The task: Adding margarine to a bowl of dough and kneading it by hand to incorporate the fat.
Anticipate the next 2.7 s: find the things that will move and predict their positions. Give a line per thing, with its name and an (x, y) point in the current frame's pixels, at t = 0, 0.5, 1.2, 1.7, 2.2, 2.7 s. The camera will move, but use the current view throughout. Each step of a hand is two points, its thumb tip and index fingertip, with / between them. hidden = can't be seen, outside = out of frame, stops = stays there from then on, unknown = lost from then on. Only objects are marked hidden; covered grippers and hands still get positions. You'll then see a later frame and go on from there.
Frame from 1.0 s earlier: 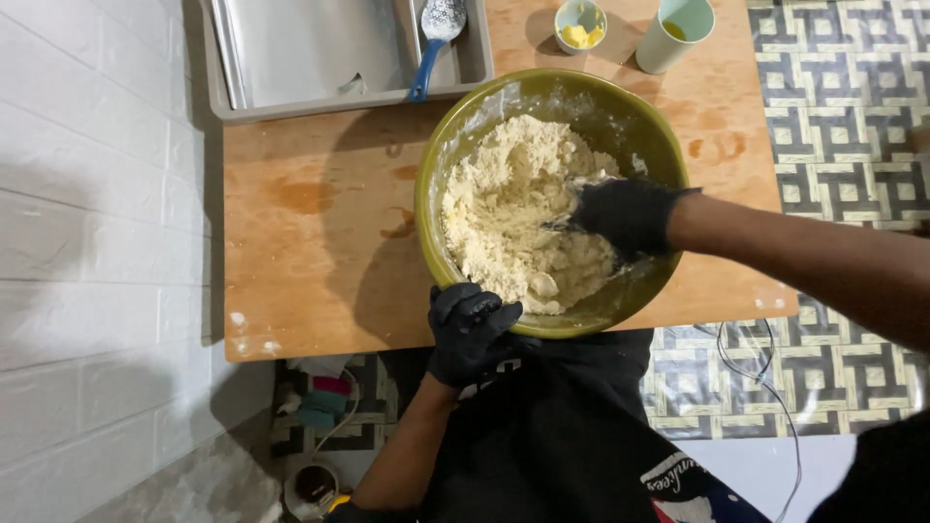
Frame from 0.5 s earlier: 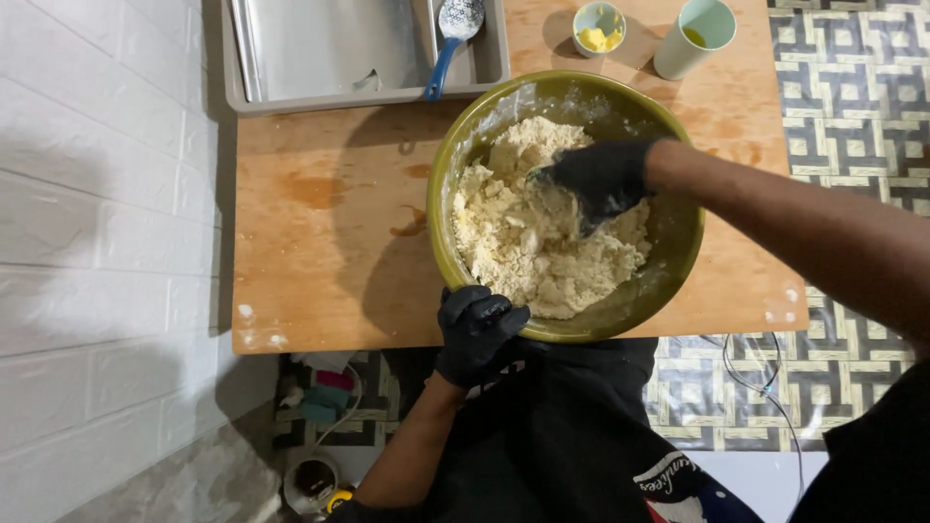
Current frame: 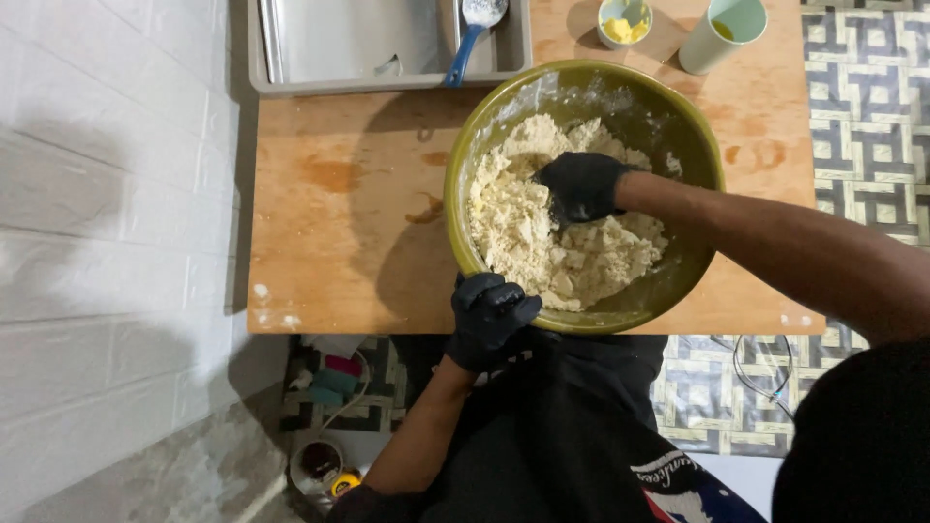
left hand: (539, 316)/(535, 302) (540, 331)/(536, 305) (540, 329)/(528, 293) (526, 321)/(515, 294) stops
right hand: (556, 232)/(525, 188) (551, 261)/(540, 238) (511, 232)/(497, 213) (602, 240)/(575, 207) (560, 212)/(548, 179) (521, 242)/(513, 227)

